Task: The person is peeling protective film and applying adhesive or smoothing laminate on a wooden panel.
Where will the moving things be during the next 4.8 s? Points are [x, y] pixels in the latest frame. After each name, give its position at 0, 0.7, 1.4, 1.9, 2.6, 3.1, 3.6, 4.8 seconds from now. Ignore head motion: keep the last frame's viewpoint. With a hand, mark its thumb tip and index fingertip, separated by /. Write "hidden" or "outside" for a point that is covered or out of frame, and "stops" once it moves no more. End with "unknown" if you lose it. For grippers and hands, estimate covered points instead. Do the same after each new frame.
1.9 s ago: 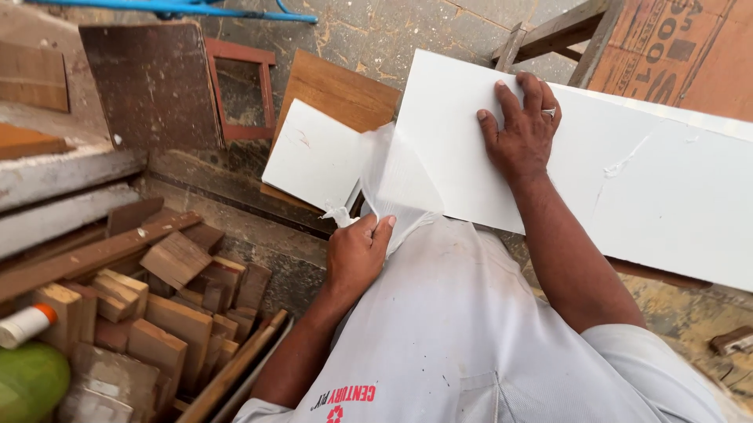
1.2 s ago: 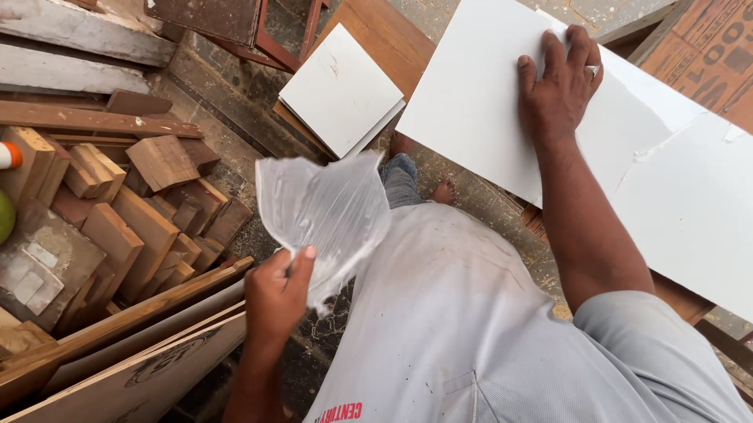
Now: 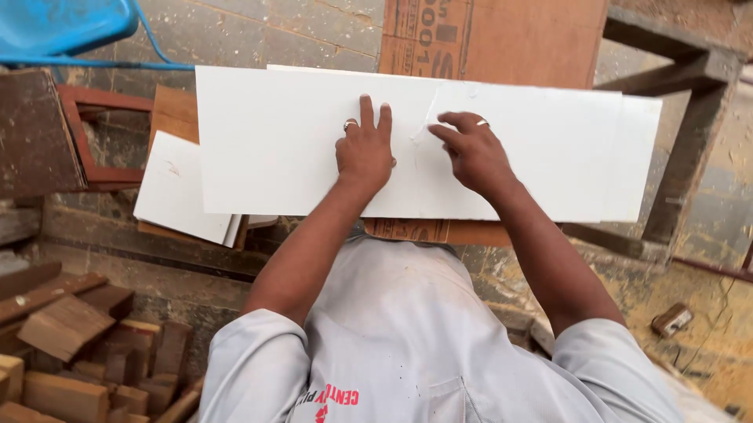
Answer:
long white laminate sheet: [406, 146] [393, 149] [396, 151] [397, 145] [397, 132] [382, 135] [396, 128] [419, 129]
crumpled strip of protective film: hidden hidden hidden hidden hidden hidden [472, 137] [474, 159]
left hand: [390, 159]/[383, 109] [398, 163]/[374, 103] [378, 152]/[372, 102] [381, 155]/[372, 100] [460, 116]/[423, 90] [449, 115]/[455, 102] [461, 140]/[473, 128] [457, 183]/[461, 171]
right hand: [449, 141]/[435, 129] [425, 115]/[419, 122] [430, 117]/[430, 122] [439, 111]/[436, 118] [448, 81]/[443, 83] [480, 121]/[474, 117] [484, 127]/[491, 109] [484, 139]/[468, 134]

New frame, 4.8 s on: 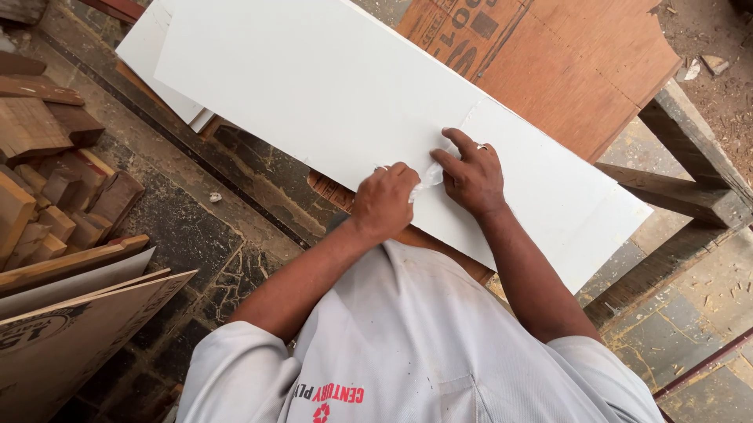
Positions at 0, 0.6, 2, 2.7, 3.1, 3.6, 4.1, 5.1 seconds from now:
long white laminate sheet: [388, 123] [391, 123] [365, 122] [387, 108] [390, 101] [381, 110] [391, 107] [393, 119]
crumpled strip of protective film: [428, 179] [432, 188] [440, 189] [461, 188] [459, 190] [457, 192] [457, 164] [468, 126]
left hand: [402, 194]/[411, 184] [427, 206]/[414, 168] [317, 182]/[300, 170] [332, 170]/[329, 143] [446, 171]/[449, 129] [449, 197]/[459, 176] [468, 170]/[446, 162] [469, 135]/[466, 121]
right hand: [450, 164]/[435, 151] [437, 168]/[434, 157] [440, 175]/[432, 165] [461, 165]/[452, 155] [501, 169]/[502, 146] [468, 180]/[480, 149] [495, 167]/[500, 151] [503, 138]/[504, 124]

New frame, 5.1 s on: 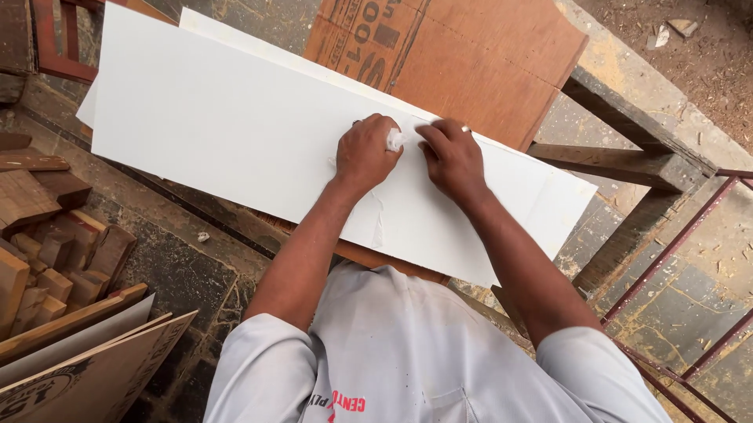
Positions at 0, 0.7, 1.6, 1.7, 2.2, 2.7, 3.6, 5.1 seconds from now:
long white laminate sheet: [320, 153] [298, 142] [313, 161] [315, 158] [315, 155] [319, 154] [316, 158] [303, 149]
crumpled strip of protective film: [394, 140] [399, 176] [358, 181] [360, 184] [407, 219] [420, 200] [376, 197] [387, 193]
left hand: [398, 148]/[390, 136] [398, 165]/[408, 145] [399, 200]/[431, 165] [408, 200]/[428, 182] [401, 221]/[415, 216] [429, 224]/[423, 162] [457, 211]/[452, 210] [487, 212]/[477, 182]
right hand: [425, 144]/[420, 131] [421, 175]/[412, 170] [429, 224]/[421, 218] [424, 220]/[423, 204] [466, 167]/[459, 169] [469, 180]/[463, 182] [491, 201]/[482, 198] [516, 172]/[516, 171]

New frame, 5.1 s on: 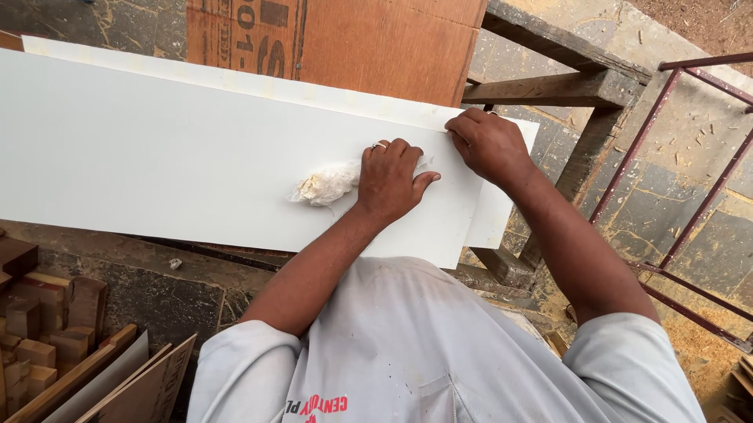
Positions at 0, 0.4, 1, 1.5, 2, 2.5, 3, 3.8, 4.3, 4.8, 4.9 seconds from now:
left hand: [435, 179]/[418, 150] [432, 176]/[418, 152] [436, 169]/[427, 138] [434, 161]/[428, 130] [435, 160]/[439, 160] [438, 168]/[448, 136] [442, 162]/[450, 162] [454, 162]/[454, 154] [452, 165]/[455, 165] [449, 175]/[459, 154] [447, 172]/[456, 166]
right hand: [455, 130]/[456, 128] [443, 132]/[449, 132] [455, 151]/[462, 147] [454, 140]/[444, 135] [463, 148]/[462, 128] [459, 170]/[453, 168] [476, 136]/[470, 128] [471, 158]/[476, 154] [479, 156]/[471, 155] [470, 178]/[464, 176] [469, 179]/[466, 170]

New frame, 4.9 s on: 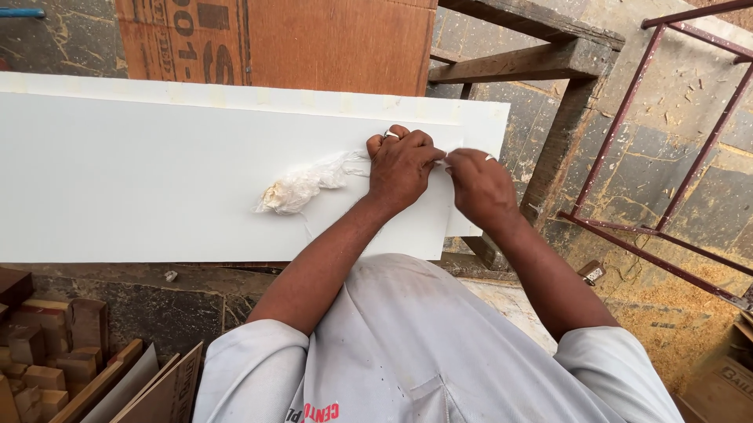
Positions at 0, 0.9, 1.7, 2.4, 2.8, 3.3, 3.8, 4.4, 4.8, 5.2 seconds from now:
long white laminate sheet: [200, 182] [212, 182] [213, 186] [220, 180] [220, 180] [219, 178] [217, 184] [213, 177] [222, 172] [231, 176]
left hand: [433, 163]/[442, 156] [427, 181]/[443, 178] [410, 217]/[432, 211] [446, 203]/[438, 174] [449, 204]/[454, 170] [451, 203]/[456, 189] [438, 216]/[438, 213] [431, 215]/[443, 209] [431, 217]/[432, 221] [430, 222]/[452, 211]
right hand: [454, 168]/[451, 159] [438, 210]/[439, 204] [453, 144]/[467, 126] [465, 170]/[456, 175] [473, 186]/[465, 186] [461, 207]/[462, 207] [460, 213]/[457, 193] [443, 225]/[445, 228] [446, 229]/[448, 227] [451, 232]/[448, 228]

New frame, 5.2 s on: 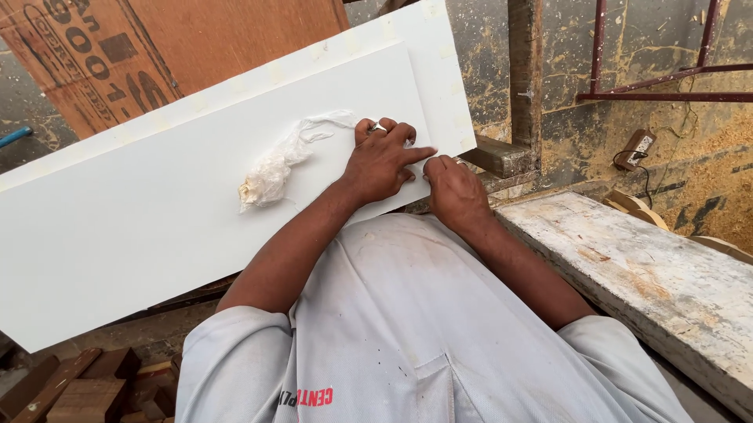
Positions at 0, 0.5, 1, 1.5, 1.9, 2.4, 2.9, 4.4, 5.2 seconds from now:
long white laminate sheet: [200, 194] [195, 198] [199, 192] [207, 191] [216, 188] [222, 181] [222, 183] [206, 186] [234, 191]
crumpled strip of protective film: [280, 162] [280, 162] [280, 162] [280, 162] [294, 161] [301, 160] [288, 164] [271, 174] [324, 157]
left hand: [410, 175]/[428, 156] [410, 171]/[412, 176] [412, 170]/[416, 170] [421, 193]/[417, 175] [419, 181]/[418, 173] [384, 199]/[369, 197] [326, 208]/[323, 216] [318, 205]/[307, 215] [297, 177]/[297, 182]
right hand: [435, 178]/[431, 174] [432, 185]/[438, 183] [425, 188]/[432, 191] [419, 174]/[425, 178] [428, 138]/[433, 131] [430, 135]/[440, 126] [426, 133]/[437, 124] [366, 145]/[359, 123] [379, 145]/[372, 121]

